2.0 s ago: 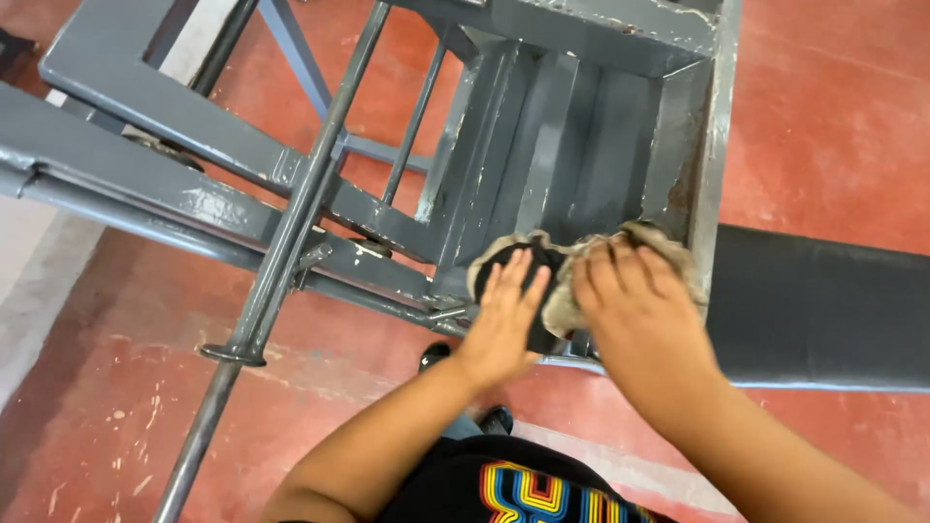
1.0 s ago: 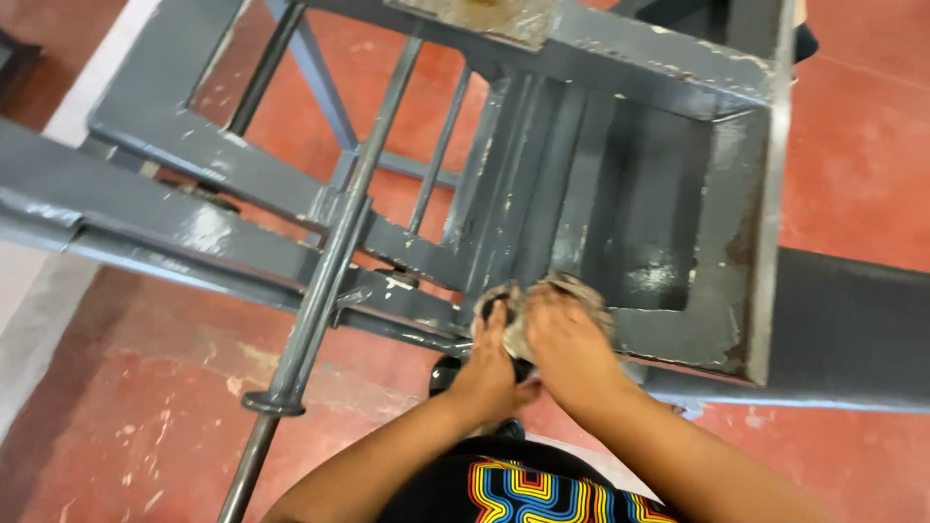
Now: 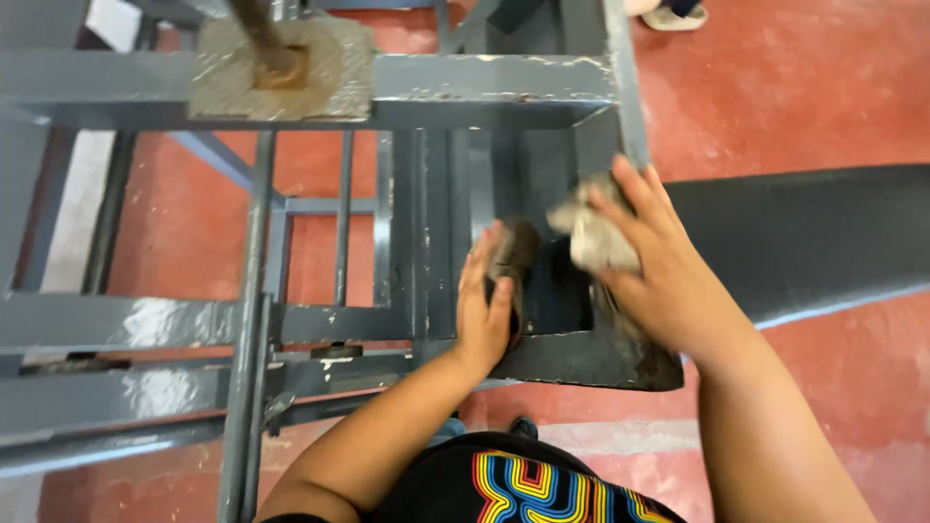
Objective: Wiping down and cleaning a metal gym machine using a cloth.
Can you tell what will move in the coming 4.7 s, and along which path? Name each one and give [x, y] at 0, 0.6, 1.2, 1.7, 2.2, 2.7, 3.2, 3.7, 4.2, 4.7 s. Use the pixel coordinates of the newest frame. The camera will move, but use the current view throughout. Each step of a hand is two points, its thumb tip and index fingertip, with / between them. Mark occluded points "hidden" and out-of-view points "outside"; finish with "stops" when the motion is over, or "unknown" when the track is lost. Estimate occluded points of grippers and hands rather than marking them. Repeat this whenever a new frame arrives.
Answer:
black and beige cloth: [511, 269] [609, 291] [617, 155] [614, 311] outside outside outside outside outside outside
beige cloth: [599, 235] [685, 317] [651, 83] [658, 280] [505, 409] outside outside outside outside outside
left hand: [518, 283]/[500, 239] [652, 388]/[661, 280] [641, 199]/[601, 143] [646, 340]/[621, 290] outside outside outside outside outside outside
right hand: [611, 273]/[591, 195] [658, 357]/[662, 273] [612, 118]/[642, 55] [658, 322]/[640, 243] [519, 449]/[472, 386] outside outside outside outside outside

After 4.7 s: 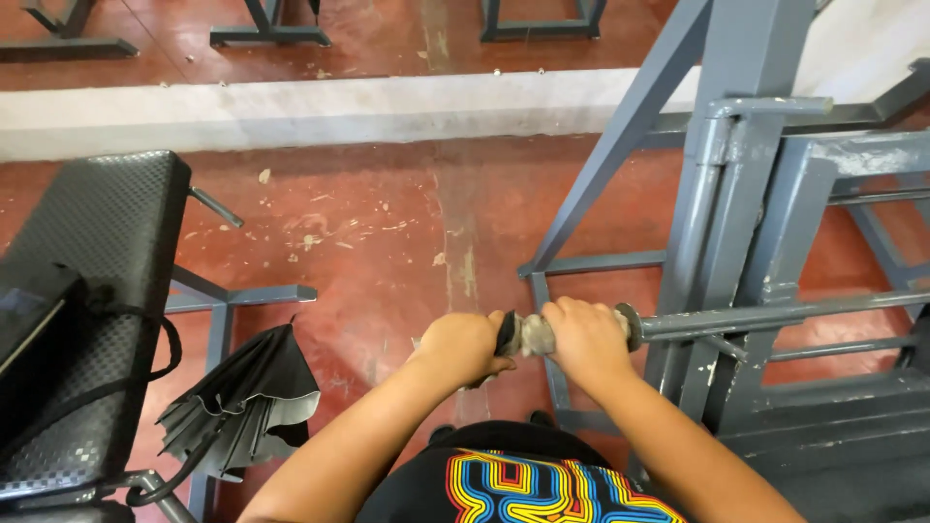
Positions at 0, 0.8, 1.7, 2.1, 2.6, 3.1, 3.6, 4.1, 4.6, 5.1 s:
black and beige cloth: [501, 337] [721, 303] [721, 282] [726, 182] [727, 211] [716, 150] [711, 211] [665, 191] [664, 276] [656, 266]
beige cloth: [545, 333] [837, 317] [879, 309] [780, 216] [778, 228] [807, 161] [776, 243] [760, 187] [730, 214] [727, 215]
left hand: [507, 372]/[486, 333] [684, 337]/[732, 319] [679, 294]/[749, 264] [715, 242]/[762, 202] [724, 258]/[749, 223] [746, 235]/[764, 165] [701, 274]/[742, 232] [686, 232]/[662, 177] [689, 197]/[673, 238] [679, 198]/[662, 246]
right hand: [550, 347]/[550, 322] [780, 318]/[856, 287] [889, 282]/[887, 273] [734, 239]/[809, 180] [732, 255]/[809, 191] [753, 207]/[825, 127] [724, 274]/[797, 215] [681, 217]/[748, 151] [660, 239]/[715, 181] [668, 258]/[707, 190]

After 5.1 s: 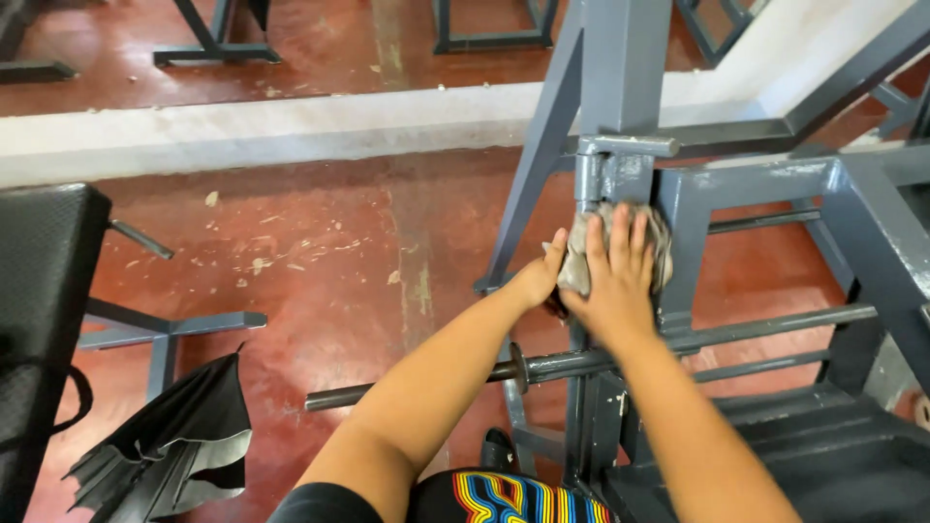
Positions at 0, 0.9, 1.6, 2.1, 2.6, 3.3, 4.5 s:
black and beige cloth: [555, 298] [556, 268] [524, 335] [512, 332] [381, 273] [509, 108] outside
beige cloth: [616, 247] [615, 238] [589, 307] [583, 313] [535, 309] [515, 315] [611, 10]
left hand: [567, 232]/[567, 275] [552, 228]/[556, 264] [543, 320]/[525, 328] [526, 323]/[517, 326] [388, 273]/[405, 281] [487, 156]/[504, 129] outside
right hand: [565, 291]/[594, 223] [575, 281]/[605, 205] [585, 320]/[614, 285] [551, 343]/[586, 297] [521, 319]/[540, 310] [497, 328]/[522, 330] [635, 0]/outside

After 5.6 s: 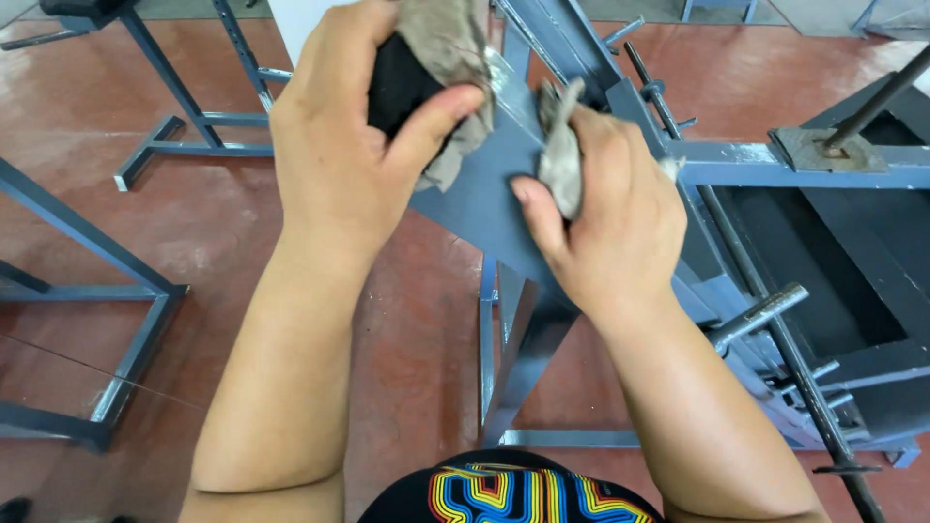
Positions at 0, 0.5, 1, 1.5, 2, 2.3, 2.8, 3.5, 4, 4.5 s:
black and beige cloth: [429, 87] [435, 84] [525, 274] [536, 306] [532, 307] [506, 333] [505, 352] [598, 400] [558, 405] [642, 292]
beige cloth: [564, 153] [630, 203] [635, 218] [643, 220] [644, 219] [648, 233] [618, 346] [581, 330] [530, 364] [493, 361]
left hand: [488, 101]/[413, 4] [492, 193]/[463, 141] [551, 301]/[542, 263] [548, 287]/[500, 248] [572, 334]/[517, 284] [556, 367]/[501, 316] [552, 402]/[549, 348] [559, 402]/[562, 357] [498, 414]/[533, 362] [488, 382]/[495, 334]
right hand: [512, 175]/[573, 106] [600, 222]/[633, 177] [603, 243]/[638, 194] [615, 240]/[651, 191] [611, 246]/[646, 200] [615, 262]/[649, 213] [603, 389]/[597, 349] [632, 350]/[597, 332] [567, 440]/[568, 388] [620, 334]/[638, 273]

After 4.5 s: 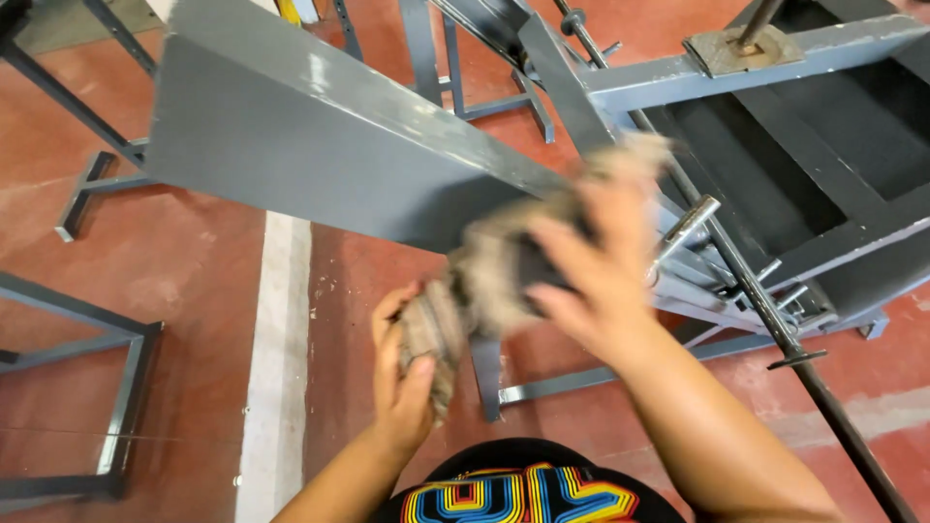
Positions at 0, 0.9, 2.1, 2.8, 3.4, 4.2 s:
black and beige cloth: [552, 240] [508, 274] [488, 305] [523, 306] [532, 325] [474, 328]
beige cloth: [430, 337] [467, 326] [448, 308] [449, 299] [437, 285] [447, 282]
left hand: [428, 359]/[428, 310] [473, 341]/[446, 297] [473, 320]/[440, 266] [464, 305]/[466, 270] [434, 280]/[462, 272] [438, 284]/[477, 276]
right hand: [539, 287]/[546, 222] [492, 317]/[491, 298] [472, 319]/[493, 292] [507, 306]/[517, 292] [546, 317]/[548, 293] [492, 307]/[506, 309]

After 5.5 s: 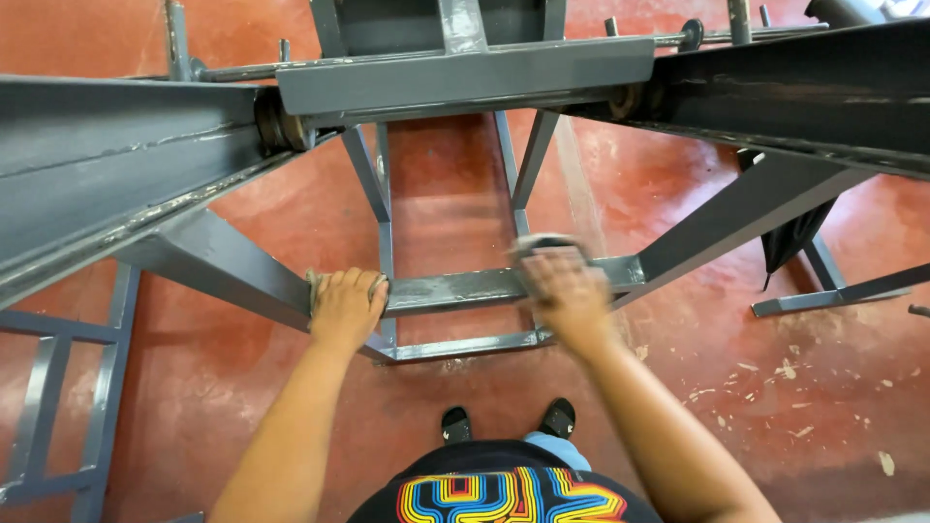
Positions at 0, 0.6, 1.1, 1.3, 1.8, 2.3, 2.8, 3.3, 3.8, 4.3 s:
black and beige cloth: [549, 264] [502, 272] [422, 283] [437, 281] [496, 278] [535, 270] [486, 280] [456, 275] [458, 275] [576, 262]
beige cloth: [337, 293] [333, 298] [333, 296] [331, 295] [373, 291] [335, 301] [344, 295] [364, 288] [366, 295] [334, 292]
left hand: [387, 286]/[375, 283] [388, 280]/[374, 284] [390, 282]/[378, 284] [388, 285]/[375, 285] [431, 279]/[425, 284] [394, 285]/[387, 270] [410, 287]/[407, 268] [429, 302]/[418, 265] [433, 307]/[420, 264] [396, 304]/[374, 265]
right hand: [525, 305]/[527, 264] [511, 339]/[492, 284] [422, 329]/[409, 285] [458, 318]/[422, 286] [485, 328]/[486, 267] [511, 313]/[511, 259] [473, 332]/[458, 270] [449, 334]/[429, 277] [450, 314]/[430, 274] [562, 310]/[557, 246]

